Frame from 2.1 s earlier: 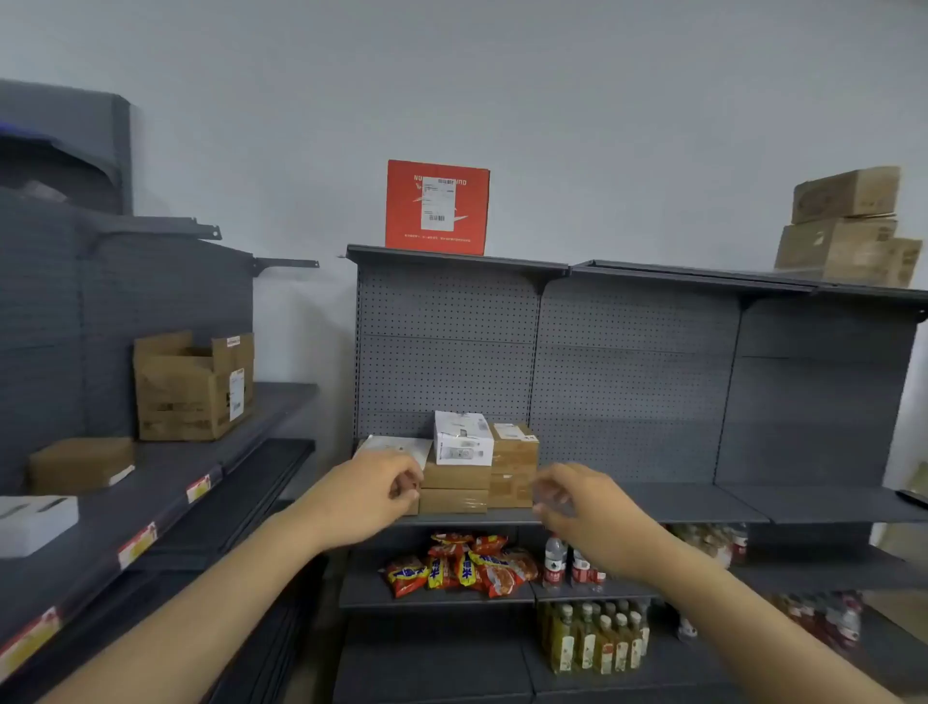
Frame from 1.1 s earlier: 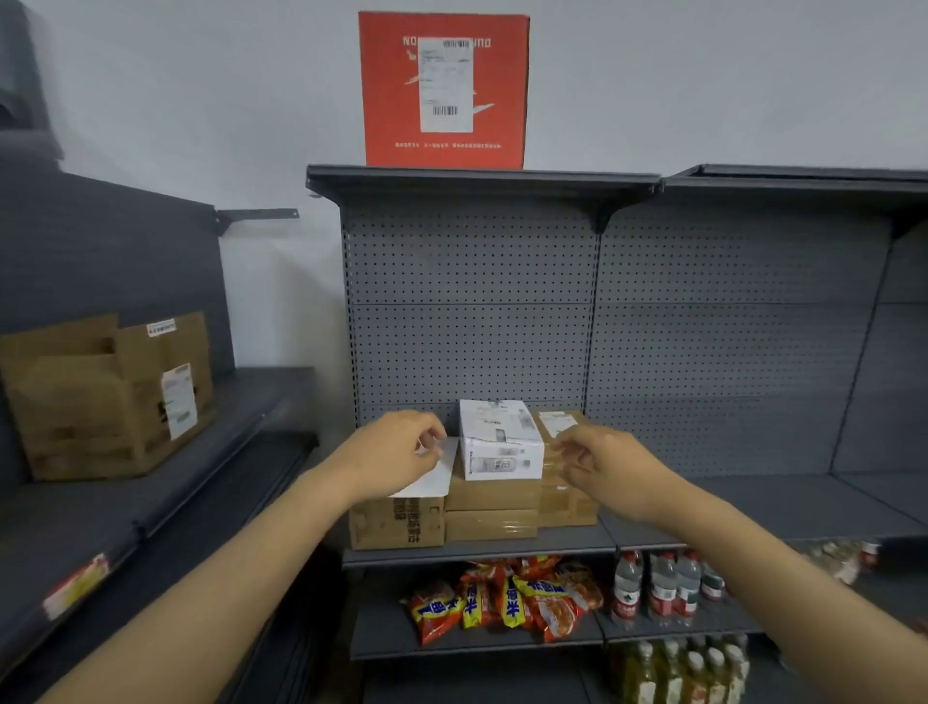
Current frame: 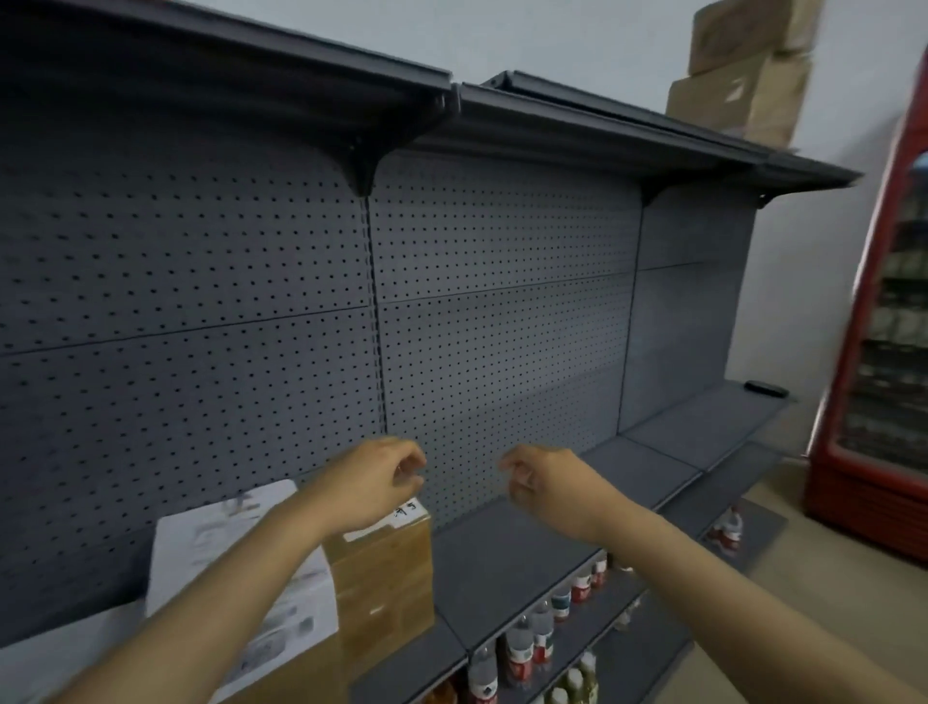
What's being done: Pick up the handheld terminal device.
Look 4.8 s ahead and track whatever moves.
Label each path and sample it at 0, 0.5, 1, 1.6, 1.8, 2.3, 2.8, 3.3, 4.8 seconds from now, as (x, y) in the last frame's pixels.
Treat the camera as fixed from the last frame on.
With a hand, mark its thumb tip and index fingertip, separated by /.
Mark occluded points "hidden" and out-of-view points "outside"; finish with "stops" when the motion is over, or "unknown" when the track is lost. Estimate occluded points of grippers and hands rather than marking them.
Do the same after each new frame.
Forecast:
left hand: (426, 474)/(430, 461) (611, 399)/(615, 394) (753, 392)/(757, 389) (796, 358)/(799, 356) (799, 343)/(803, 341) (833, 337)/(835, 336) (838, 330)/(839, 329) (828, 322)/(828, 321) (760, 356)/(752, 357)
right hand: (513, 480)/(500, 461) (669, 415)/(668, 406) (803, 401)/(803, 395) (837, 368)/(838, 362) (842, 353)/(843, 350) (871, 347)/(871, 347) (874, 335)/(872, 337) (859, 327)/(855, 327) (776, 374)/(776, 374)

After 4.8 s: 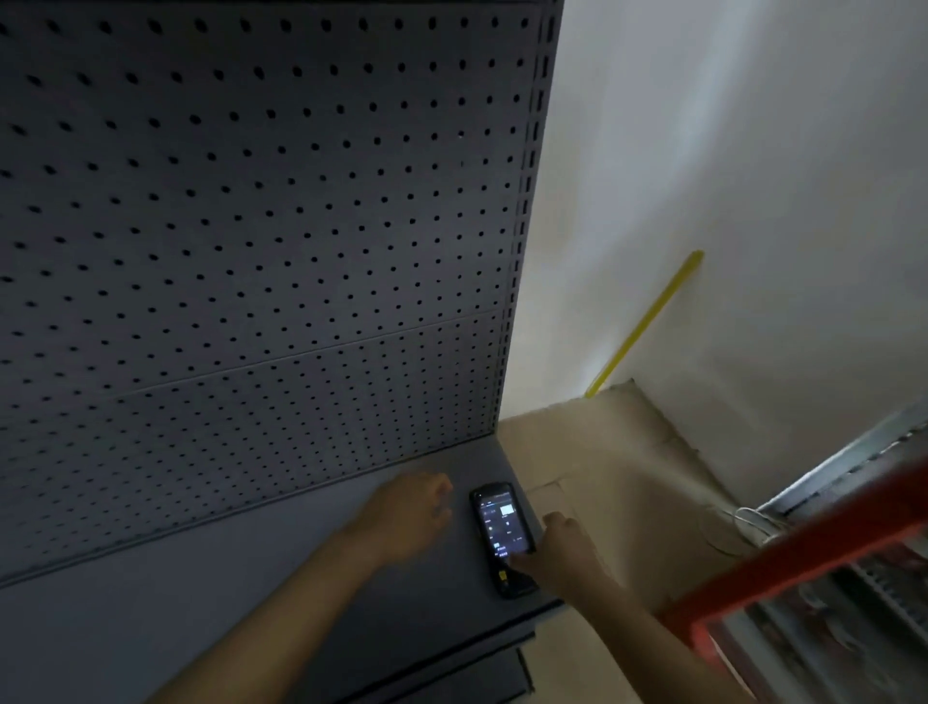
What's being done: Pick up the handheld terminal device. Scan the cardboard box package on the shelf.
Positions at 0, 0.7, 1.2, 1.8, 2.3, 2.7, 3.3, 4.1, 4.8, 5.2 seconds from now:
black handheld scanner terminal: (505, 538) (506, 535) (430, 493) outside hidden hidden hidden hidden hidden hidden
left hand: (451, 502)/(450, 484) (426, 526)/(424, 501) (338, 524)/(329, 494) unknown
right hand: (508, 556)/(544, 533) (485, 542)/(528, 525) (413, 539)/(434, 489) unknown

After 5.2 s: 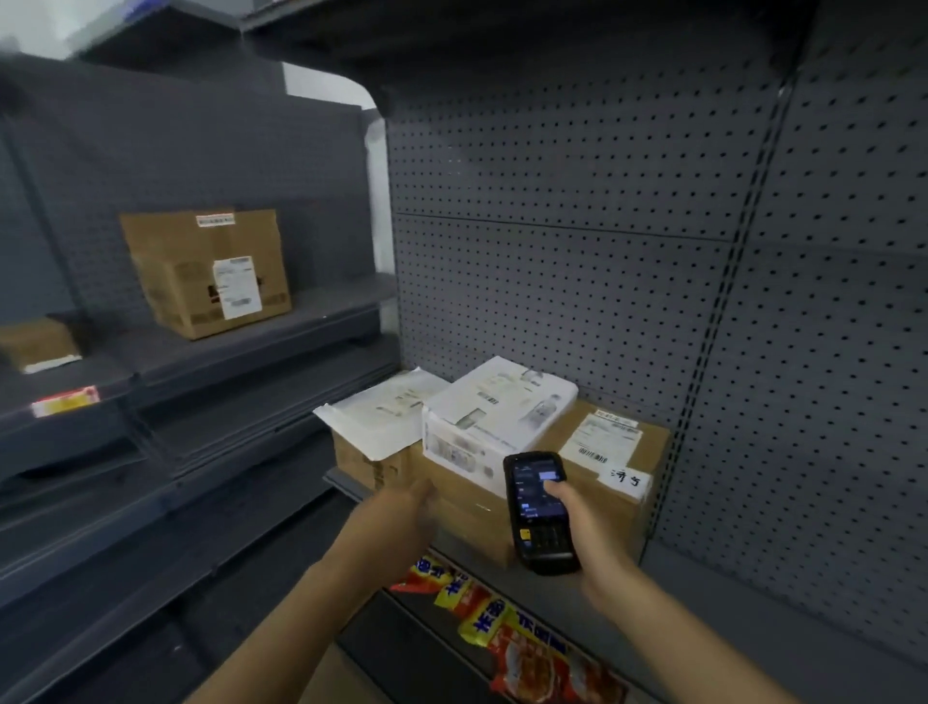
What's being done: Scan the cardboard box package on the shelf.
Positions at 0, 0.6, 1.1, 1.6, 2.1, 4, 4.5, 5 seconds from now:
black handheld scanner terminal: (541, 511) (628, 484) (637, 485) (680, 535) (685, 556) (566, 484) (622, 516) (806, 623)
brown cardboard box marked 济宁: (606, 462) (606, 462) (606, 462) (616, 490) (617, 505) (604, 409) (633, 427) (739, 516)
left hand: (428, 514)/(430, 501) (526, 442)/(555, 429) (543, 458)/(576, 435) (579, 514)/(599, 481) (580, 545)/(578, 462) (564, 463)/(554, 406) (584, 495)/(568, 411) (684, 582)/(674, 481)
right hand: (544, 484)/(530, 497) (632, 460)/(628, 476) (650, 465)/(635, 474) (690, 509)/(679, 524) (682, 530)/(706, 537) (529, 497)/(564, 443) (576, 529)/(631, 477) (737, 623)/(843, 584)

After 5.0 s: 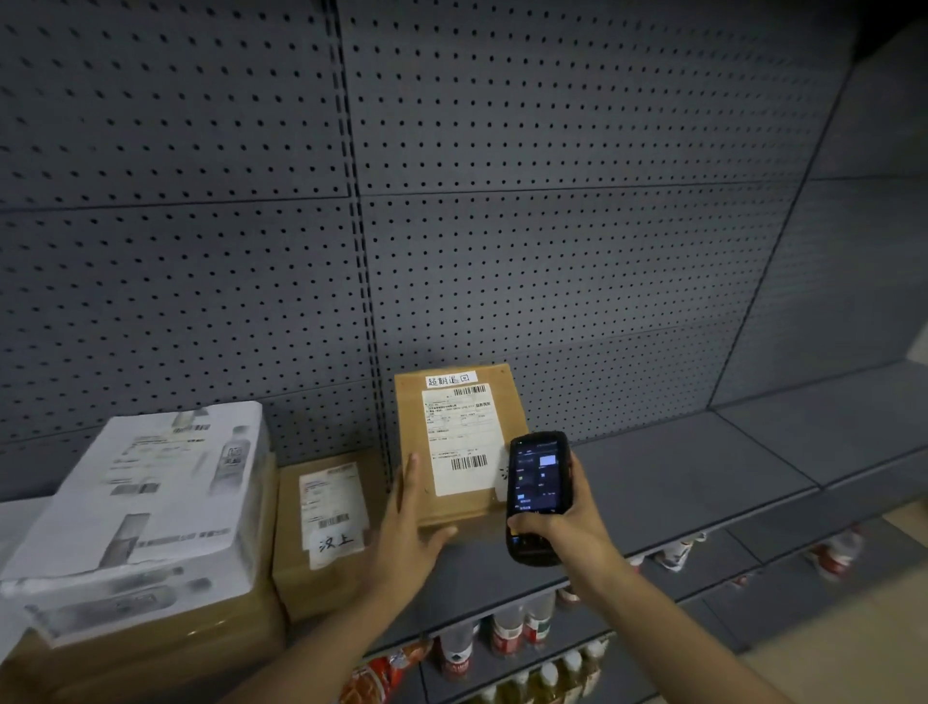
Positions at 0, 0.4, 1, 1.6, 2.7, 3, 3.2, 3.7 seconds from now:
black handheld scanner terminal: (539, 496) (585, 472) (564, 466) (559, 470) (404, 507) (385, 514) (388, 515) (400, 524)
brown cardboard box marked 济宁: (461, 443) (506, 462) (504, 468) (501, 478) (526, 472) stops
brown cardboard box marked 汶上: (331, 525) (331, 525) (331, 525) (331, 525) (331, 525) (344, 521) (346, 522) (349, 530)
left hand: (455, 527)/(408, 449) (519, 508)/(471, 448) (516, 505)/(475, 451) (515, 517)/(472, 466) (338, 562)/(299, 523) (332, 562)/(323, 528) (340, 569)/(323, 524) (359, 593)/(312, 518)
right hand: (509, 534)/(540, 451) (571, 497)/(574, 443) (549, 487)/(554, 447) (546, 490)/(549, 453) (382, 535)/(395, 493) (365, 540)/(375, 500) (369, 542)/(380, 497) (386, 552)/(390, 502)

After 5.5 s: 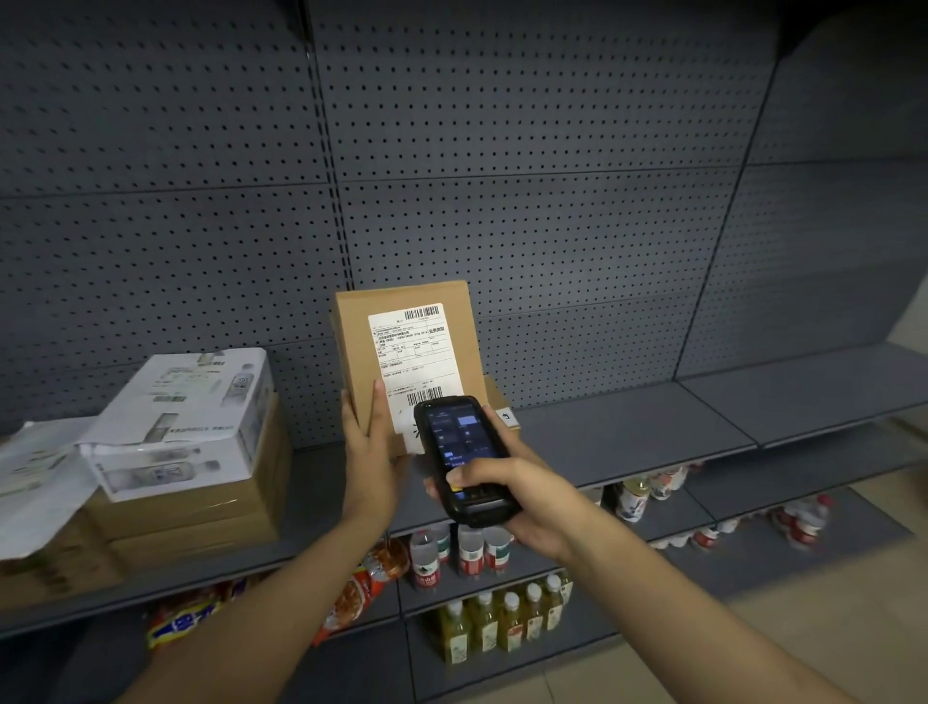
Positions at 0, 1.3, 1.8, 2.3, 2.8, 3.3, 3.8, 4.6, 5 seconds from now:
black handheld scanner terminal: (467, 459) (416, 469) (434, 452) (468, 423) (517, 368) (517, 368) (513, 367) (406, 352) (278, 382)
brown cardboard box marked 汶上: (412, 366) (394, 370) (395, 374) (415, 377) (456, 366) (467, 377) (466, 378) (475, 381) (475, 381)
left hand: (404, 449)/(370, 374) (382, 449)/(347, 374) (378, 449)/(342, 375) (409, 438)/(365, 372) (465, 385)/(429, 347) (472, 389)/(441, 356) (471, 389)/(441, 355) (356, 365)/(341, 335) (186, 390)/(183, 363)
right hand: (449, 491)/(442, 417) (396, 502)/(395, 428) (403, 478)/(424, 431) (443, 443)/(462, 398) (498, 378)/(504, 354) (502, 376)/(510, 357) (496, 376)/(507, 356) (383, 368)/(401, 336) (253, 397)/(273, 370)

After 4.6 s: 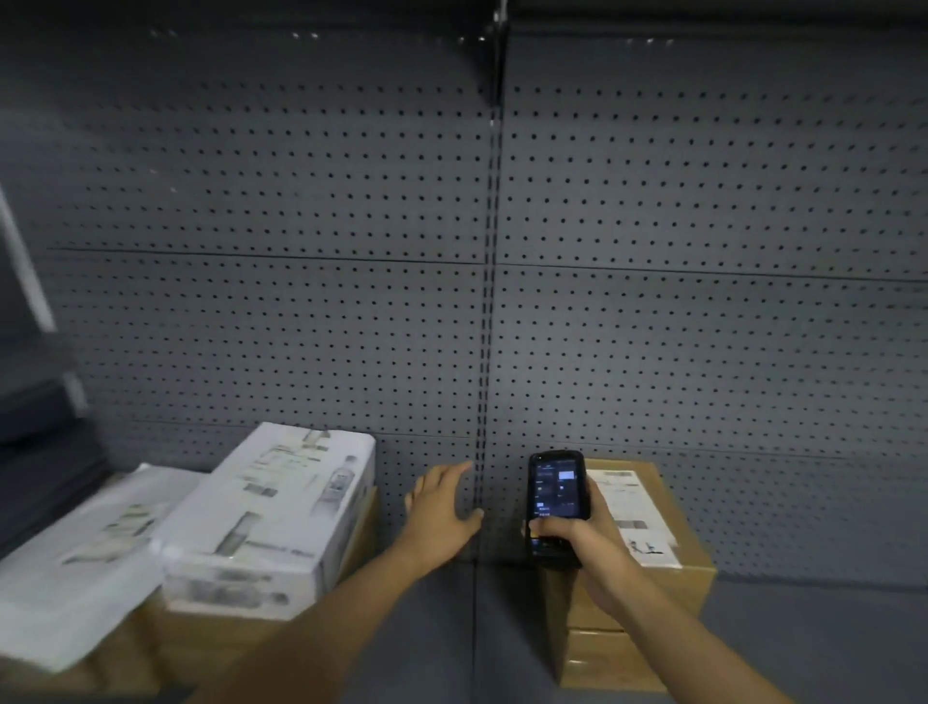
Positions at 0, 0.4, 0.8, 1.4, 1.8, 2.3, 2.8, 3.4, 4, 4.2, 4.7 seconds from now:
black handheld scanner terminal: (557, 507) (382, 511) (330, 516) (294, 549) (219, 575) (112, 621) (88, 635) (76, 636) (216, 607) (299, 606) (464, 619)
white carton with bottle picture: (268, 515) (268, 515) (297, 518) (291, 531) (296, 476) (306, 442) (300, 447) (305, 455) (320, 456) (347, 477) (434, 518)
left hand: (483, 504)/(470, 454) (280, 490)/(287, 453) (237, 513)/(230, 470) (182, 608)/(196, 495) (189, 595)/(144, 479) (215, 586)/(142, 491) (227, 591)/(155, 492) (224, 595)/(158, 498) (234, 582)/(182, 485) (262, 596)/(217, 488) (375, 622)/(333, 509)
right hand: (524, 531)/(550, 476) (349, 528)/(380, 489) (293, 533)/(329, 493) (250, 565)/(302, 517) (157, 595)/(254, 513) (43, 653)/(133, 554) (19, 672)/(105, 571) (17, 673)/(89, 573) (143, 655)/(232, 570) (245, 646)/(314, 567) (413, 644)/(470, 582)

